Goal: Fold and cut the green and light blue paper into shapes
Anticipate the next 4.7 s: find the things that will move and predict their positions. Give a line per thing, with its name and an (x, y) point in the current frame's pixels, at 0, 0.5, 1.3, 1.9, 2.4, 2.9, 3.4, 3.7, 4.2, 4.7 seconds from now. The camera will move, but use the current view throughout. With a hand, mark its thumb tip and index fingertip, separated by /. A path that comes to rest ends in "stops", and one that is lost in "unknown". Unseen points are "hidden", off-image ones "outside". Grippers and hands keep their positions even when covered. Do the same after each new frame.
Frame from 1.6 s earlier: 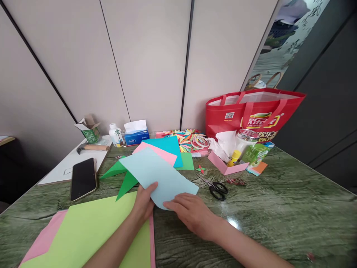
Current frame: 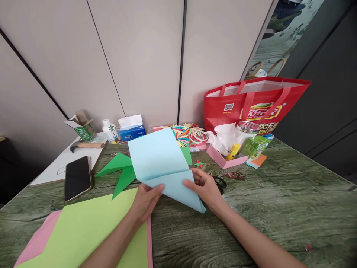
light blue paper sheet: (166, 170) (160, 165) (179, 166) (189, 187) (211, 214) (226, 239) (220, 227) (221, 225) (220, 217) (212, 209)
left hand: (164, 183)/(160, 168) (154, 174)/(151, 163) (142, 168)/(139, 159) (167, 204)/(160, 194) (156, 212)/(157, 209) (161, 235)/(176, 226) (163, 207)/(169, 192) (165, 204)/(168, 186) (164, 217)/(180, 207) (168, 227)/(183, 213)
right hand: (185, 182)/(185, 174) (185, 183)/(189, 165) (224, 185)/(218, 192) (202, 217)/(193, 200) (190, 238)/(194, 245) (198, 231)/(206, 237) (200, 228)/(207, 227) (200, 220)/(193, 207) (199, 211)/(196, 209) (199, 203)/(195, 200)

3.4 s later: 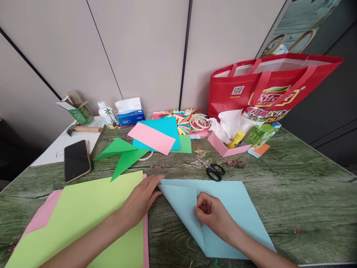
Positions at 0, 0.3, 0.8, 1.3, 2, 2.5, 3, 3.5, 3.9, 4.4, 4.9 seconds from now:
light blue paper sheet: (215, 213) (216, 211) (217, 207) (213, 204) (205, 201) (211, 206) (211, 206) (210, 205) stops
left hand: (159, 191)/(166, 177) (161, 189)/(165, 172) (160, 200)/(176, 191) (164, 208)/(179, 197) (161, 208)/(175, 194) (166, 210)/(176, 195) stops
right hand: (194, 210)/(201, 210) (195, 204)/(189, 191) (194, 195)/(191, 193) (195, 188)/(191, 186) (198, 193)/(191, 187) (197, 189)/(191, 185) (199, 190)/(193, 186) (200, 191)/(194, 187) (200, 190)/(193, 186) stops

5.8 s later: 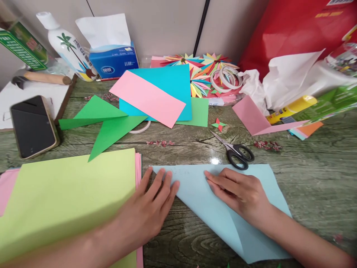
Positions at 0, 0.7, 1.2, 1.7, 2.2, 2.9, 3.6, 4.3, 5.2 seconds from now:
light blue paper sheet: (231, 207) (231, 210) (232, 211) (240, 210) (237, 206) (241, 210) (229, 233) (206, 197) (208, 186)
left hand: (165, 205)/(178, 185) (169, 211)/(179, 187) outside/(191, 198) outside/(198, 201) (167, 267)/(192, 200) (165, 258)/(198, 205) (179, 211)/(182, 191) (180, 234)/(208, 215) (191, 245)/(204, 202)
right hand: (213, 184)/(205, 177) (212, 184)/(205, 178) (211, 187)/(206, 178) (204, 215)/(200, 217) (205, 230)/(197, 225) outside outside (246, 208)/(229, 203) (218, 237)/(205, 216)

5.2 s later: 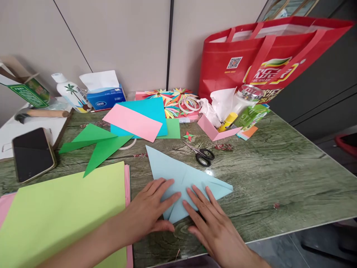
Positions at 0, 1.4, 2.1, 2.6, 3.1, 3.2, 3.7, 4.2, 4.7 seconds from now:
left hand: (173, 233)/(181, 196) (173, 244)/(179, 192) (177, 229)/(181, 194) (172, 232)/(183, 194) (172, 231)/(182, 194) (172, 231)/(182, 194) (172, 230)/(184, 196) (171, 227)/(195, 217) (164, 193)/(166, 187)
right hand: (193, 221)/(182, 205) (189, 240)/(171, 223) (189, 240)/(171, 222) (190, 242)/(180, 222) (201, 228)/(187, 218) (208, 221)/(195, 212) (238, 207)/(226, 196) (221, 198)/(211, 188) (168, 183)/(159, 174)

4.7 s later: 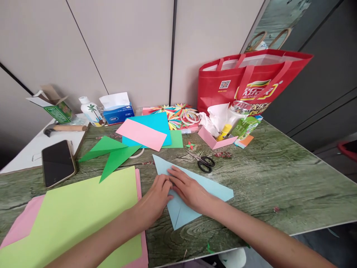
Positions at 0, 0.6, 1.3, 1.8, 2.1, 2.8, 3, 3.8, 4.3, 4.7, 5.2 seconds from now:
light blue paper sheet: (187, 191) (187, 191) (186, 191) (187, 189) (186, 192) (186, 192) (186, 192) (185, 192) (166, 180) stops
black-handled scissors: (202, 162) (202, 162) (202, 162) (202, 162) (200, 159) (201, 151) (209, 151) (192, 179) (202, 153) (189, 157) (189, 158)
left hand: (171, 196)/(172, 191) (170, 201)/(161, 164) (166, 189)/(161, 161) (169, 199)/(162, 161) (159, 165)/(158, 165) (152, 166)/(153, 169) (151, 164)/(151, 171) (166, 179)/(168, 173) (148, 165)/(132, 146) (150, 165)/(149, 158) (157, 174)/(157, 175)
right hand: (175, 187)/(166, 179) (171, 197)/(167, 183) (172, 204)/(173, 210) (176, 249)/(177, 247) (200, 158)/(198, 157) (198, 147)/(200, 148) (204, 141)/(201, 151) (185, 174)/(186, 181) (200, 147)/(193, 138) (182, 166)/(180, 157) (186, 163)/(180, 159)

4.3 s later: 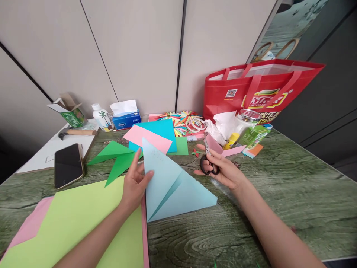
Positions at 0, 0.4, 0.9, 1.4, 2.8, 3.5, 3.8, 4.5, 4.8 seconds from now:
light blue paper sheet: (172, 188) (175, 188) (173, 186) (170, 169) (183, 210) (156, 150) (149, 140) (154, 141) (148, 142)
black-handled scissors: (209, 161) (195, 165) (195, 166) (200, 161) (192, 172) (217, 142) (191, 164) (188, 167) (185, 169)
left hand: (154, 171)/(139, 151) (156, 171)/(155, 163) (163, 181)/(163, 181) (164, 186)/(163, 177) (167, 183)/(169, 188) (150, 161)/(152, 160) (152, 156)/(150, 150) (169, 156)/(162, 149) (166, 152)/(156, 144)
right hand: (207, 155)/(199, 145) (188, 174)/(186, 164) (193, 171)/(186, 166) (193, 176)/(191, 163) (187, 189)/(184, 176) (218, 147)/(217, 136) (180, 169)/(186, 161) (173, 170)/(184, 163) (171, 174)/(177, 166)

